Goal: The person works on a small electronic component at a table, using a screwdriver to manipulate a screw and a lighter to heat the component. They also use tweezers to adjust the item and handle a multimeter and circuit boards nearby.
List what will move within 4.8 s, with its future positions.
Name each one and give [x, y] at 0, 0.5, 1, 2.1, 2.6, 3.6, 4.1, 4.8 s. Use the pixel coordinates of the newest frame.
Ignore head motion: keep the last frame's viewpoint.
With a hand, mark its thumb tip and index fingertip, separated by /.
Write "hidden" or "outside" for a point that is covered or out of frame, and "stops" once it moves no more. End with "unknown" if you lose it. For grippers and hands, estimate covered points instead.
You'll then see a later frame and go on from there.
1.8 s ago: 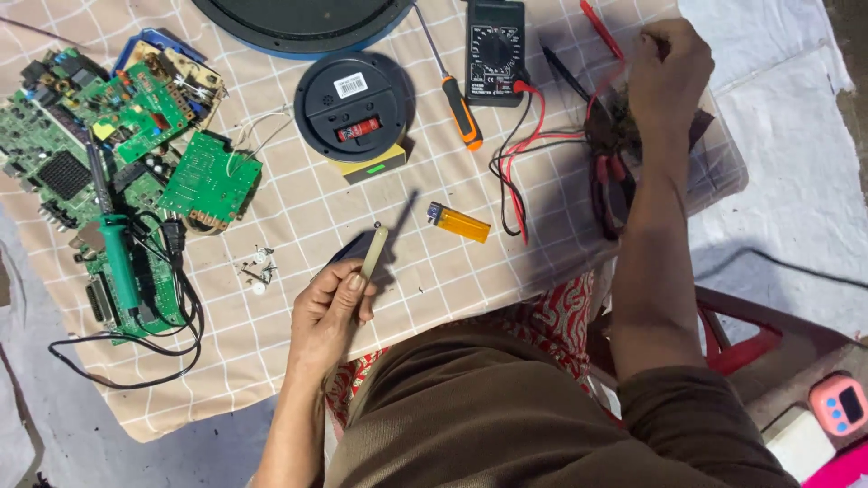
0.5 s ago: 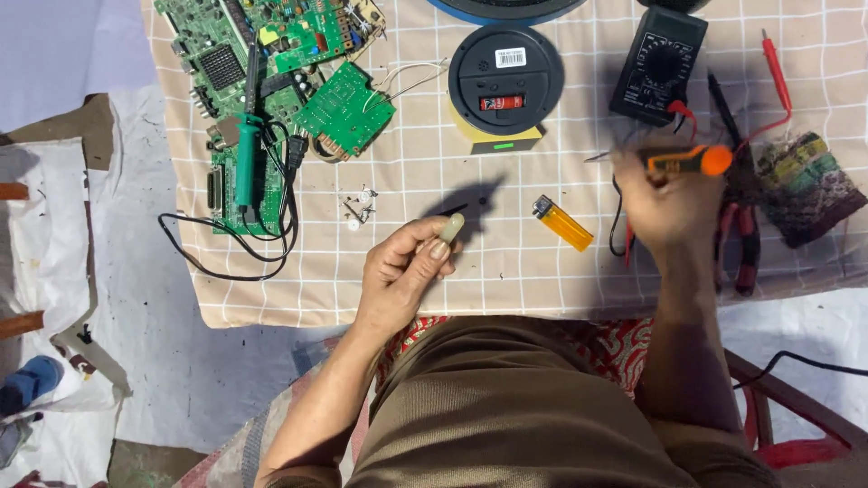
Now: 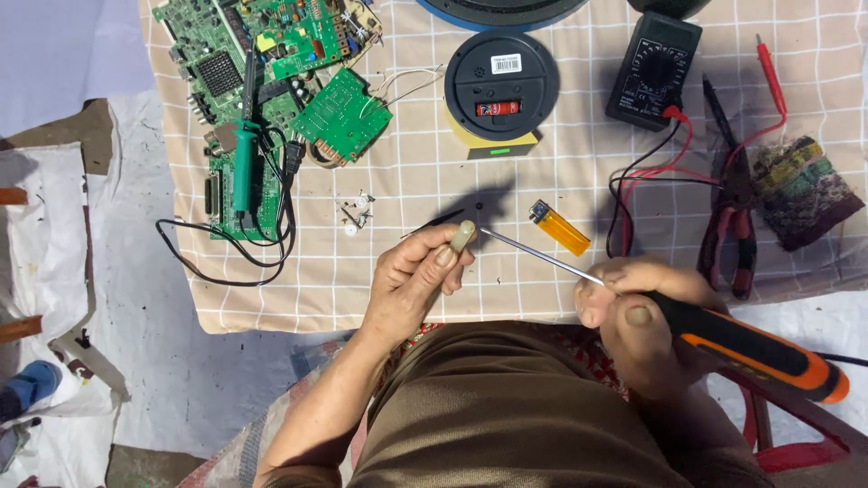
orange and black screwdriver: [654, 306] [650, 306] [638, 313] [673, 295] [670, 299] [675, 298] [700, 294] [674, 298]
translucent hot glue stick: [445, 263] [445, 261] [445, 258] [446, 275] [444, 283] [448, 286] [449, 275] [451, 285]
left hand: [446, 257]/[461, 231] [450, 255]/[465, 230] [453, 255]/[461, 228] [455, 265]/[474, 238] [452, 257]/[469, 245] [467, 254]/[485, 241] [457, 243]/[476, 232] [458, 254]/[483, 244]
right hand: [636, 307]/[619, 291] [628, 306]/[623, 287] [608, 317]/[604, 293] [661, 300]/[646, 279] [654, 297]/[640, 283] [667, 308]/[645, 288] [681, 292]/[664, 278] [656, 298]/[644, 280]

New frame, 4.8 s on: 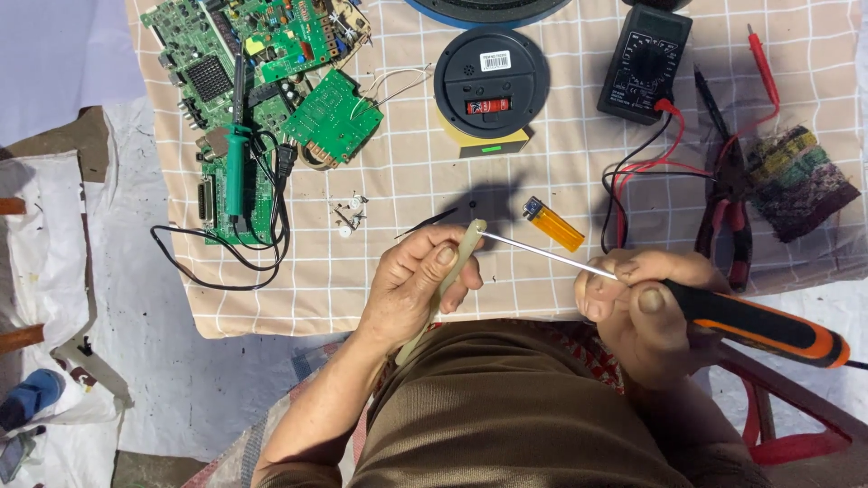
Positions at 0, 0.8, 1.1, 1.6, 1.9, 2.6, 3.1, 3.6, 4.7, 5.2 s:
orange and black screwdriver: [662, 293] [610, 309] [583, 307] [553, 305] [536, 301] [616, 262] [658, 260] [650, 245] outside outside
translucent hot glue stick: [443, 285] [439, 279] [439, 274] [439, 270] [438, 269] [436, 276] [440, 254] [444, 272] [680, 221] [673, 278]
left hand: [449, 253]/[475, 243] [445, 235]/[461, 225] [443, 228]/[459, 216] [442, 222]/[456, 208] [439, 220]/[452, 206] [427, 227]/[445, 212] [445, 232]/[453, 215] [452, 234]/[458, 218] [702, 153]/[703, 147] [682, 239]/[676, 223]
right hand: [645, 293]/[634, 275] [568, 309]/[572, 290] [547, 287]/[545, 274] [518, 293]/[532, 278] [517, 278]/[511, 275] [583, 256]/[575, 252] [648, 260]/[622, 243] [648, 244]/[620, 236] outside outside

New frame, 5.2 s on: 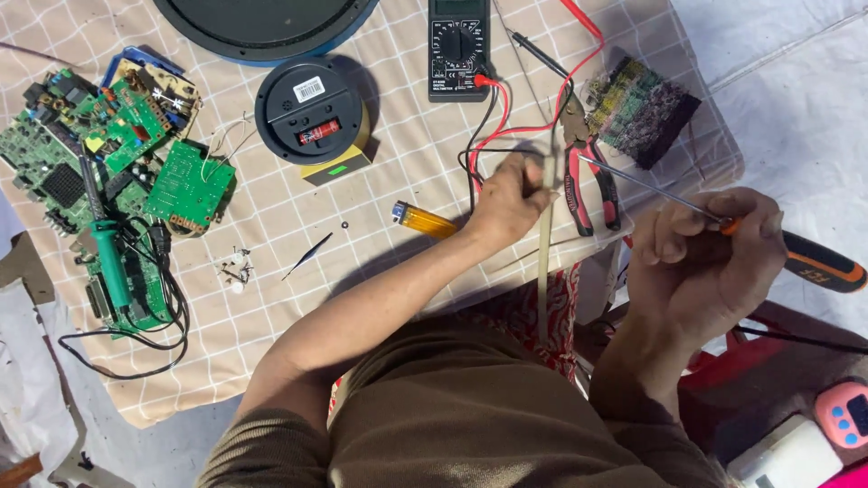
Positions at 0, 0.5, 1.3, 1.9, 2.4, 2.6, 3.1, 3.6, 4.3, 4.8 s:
orange and black screwdriver: [732, 226] [777, 249] [759, 248] [471, 216] [461, 215] [460, 215] [465, 221] [451, 216] stops
translucent hot glue stick: [545, 237] [598, 183] [593, 130] [550, 113] stops
tiny ring-shaped metal component: [345, 225] [345, 225] [345, 225] [345, 225] [346, 233] [347, 236] [349, 245] [337, 251] [329, 250] [325, 250]
left hand: [549, 197]/[535, 184] [592, 127]/[592, 102] [580, 49]/[576, 37] [300, 261]/[295, 256] [351, 226]/[349, 221] [354, 221]/[353, 224] [351, 249]/[345, 239] [334, 257]/[337, 234] [326, 257]/[329, 232] [321, 258]/[324, 233]
right hand: [752, 217]/[719, 213] [819, 244]/[765, 229] [791, 242]/[744, 233] [468, 207]/[456, 213] [453, 206]/[441, 210] [453, 208]/[441, 212] [470, 212]/[450, 213] [459, 203]/[438, 209] stops

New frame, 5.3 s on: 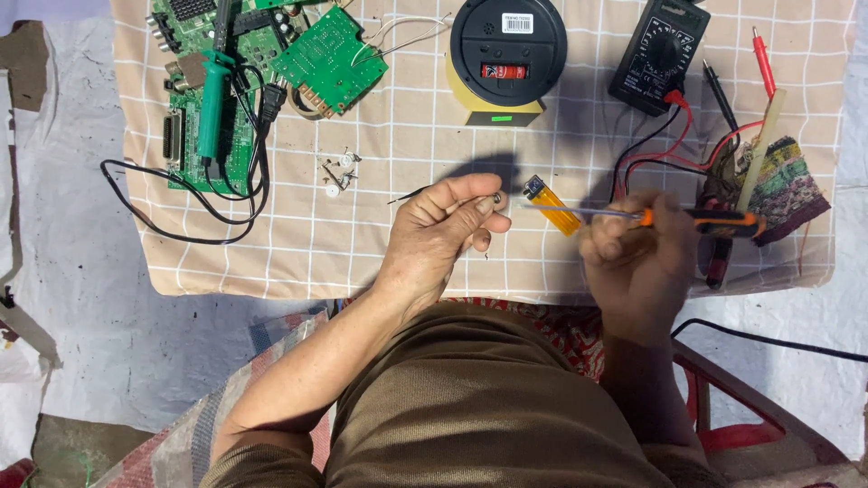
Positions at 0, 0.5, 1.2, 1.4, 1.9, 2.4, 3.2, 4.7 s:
orange and black screwdriver: [644, 217] [566, 231] [548, 220] [543, 229] [563, 212] [563, 219] [545, 226] [569, 216]
tiny ring-shaped metal component: [499, 199] [508, 218] [516, 210] [518, 210] [522, 211] [524, 215] [510, 199] [521, 225]
left hand: [488, 203]/[495, 181] [504, 220]/[503, 185] [508, 216]/[502, 186] [507, 217]/[506, 189] [509, 220]/[510, 185] [516, 225]/[511, 187] [509, 207]/[498, 175] [514, 234]/[514, 192]
right hand: [666, 204]/[632, 207] [505, 229]/[515, 202] [522, 213]/[531, 204] [529, 214]/[532, 208] [529, 213]/[528, 201] [531, 213]/[531, 205] [512, 219]/[519, 205] [523, 229]/[533, 215]

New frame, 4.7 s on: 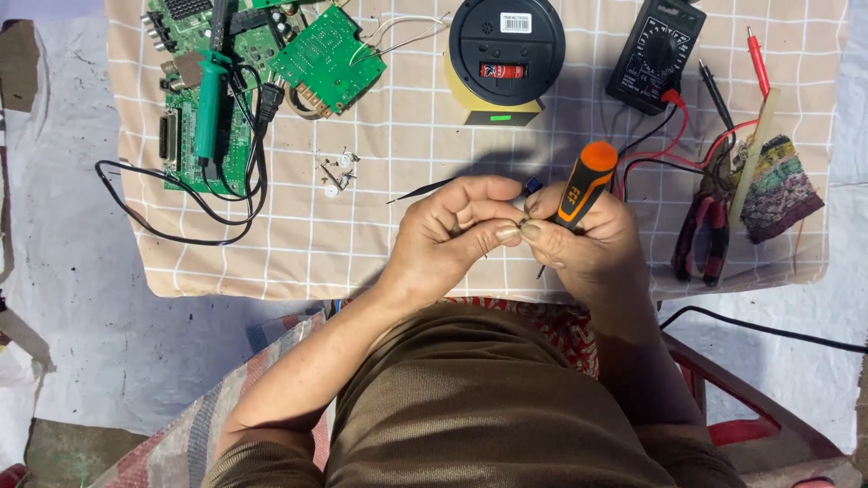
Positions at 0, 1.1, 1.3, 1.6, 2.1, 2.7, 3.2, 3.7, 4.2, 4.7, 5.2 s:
orange and black screwdriver: [570, 214] [564, 226] [567, 226] [570, 221] [559, 227] [557, 224] [561, 220] [559, 220] stops
left hand: [515, 232]/[515, 190] [508, 227]/[504, 185] [507, 229]/[507, 186] [508, 229]/[510, 186] [502, 224]/[504, 184] [497, 227]/[500, 186] [506, 224]/[503, 189] [502, 215]/[502, 187] stops
right hand: [523, 227]/[534, 214] [513, 222]/[519, 203] [514, 220]/[521, 203] [519, 216]/[522, 200] [514, 221]/[516, 206] [513, 220]/[514, 201] [520, 214]/[518, 197] [517, 216]/[514, 199] stops

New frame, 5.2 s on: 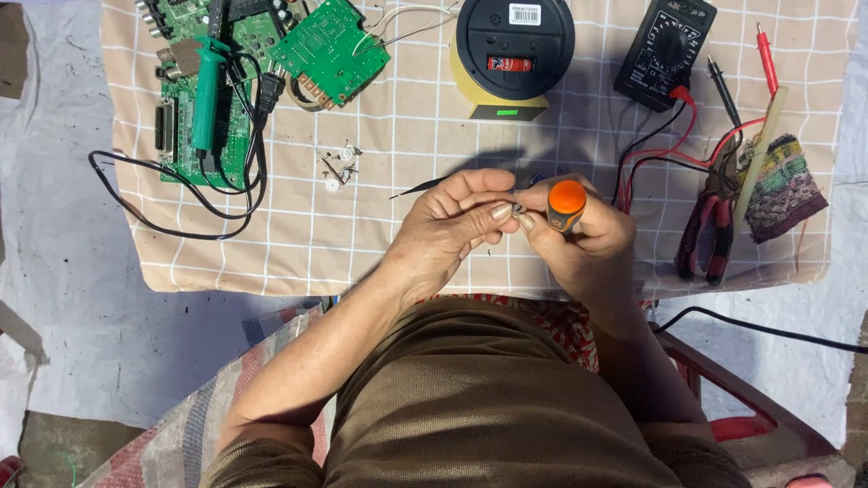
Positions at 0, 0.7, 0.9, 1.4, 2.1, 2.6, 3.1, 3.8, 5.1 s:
orange and black screwdriver: [562, 220] [559, 209] [562, 206] [559, 203] [571, 194] [572, 196] [579, 198] [562, 200] [648, 239]
tiny ring-shaped metal component: [517, 209] [513, 202] [512, 200] [510, 199] [504, 196] [498, 182] [486, 165] hidden hidden
left hand: [507, 210]/[511, 182] [504, 204]/[501, 177] [501, 202]/[501, 178] [498, 202]/[499, 178] [492, 199]/[491, 177] [490, 185]/[485, 165] [483, 167]/[486, 157] [520, 209]/[520, 190] [493, 196]/[507, 192]
right hand: [520, 212]/[519, 197] [517, 205]/[515, 188] [520, 202]/[520, 185] [518, 200]/[519, 180] [528, 201]/[521, 183] [527, 210]/[522, 185] [535, 209]/[533, 188] [524, 209]/[519, 190] [689, 252]/[636, 223]

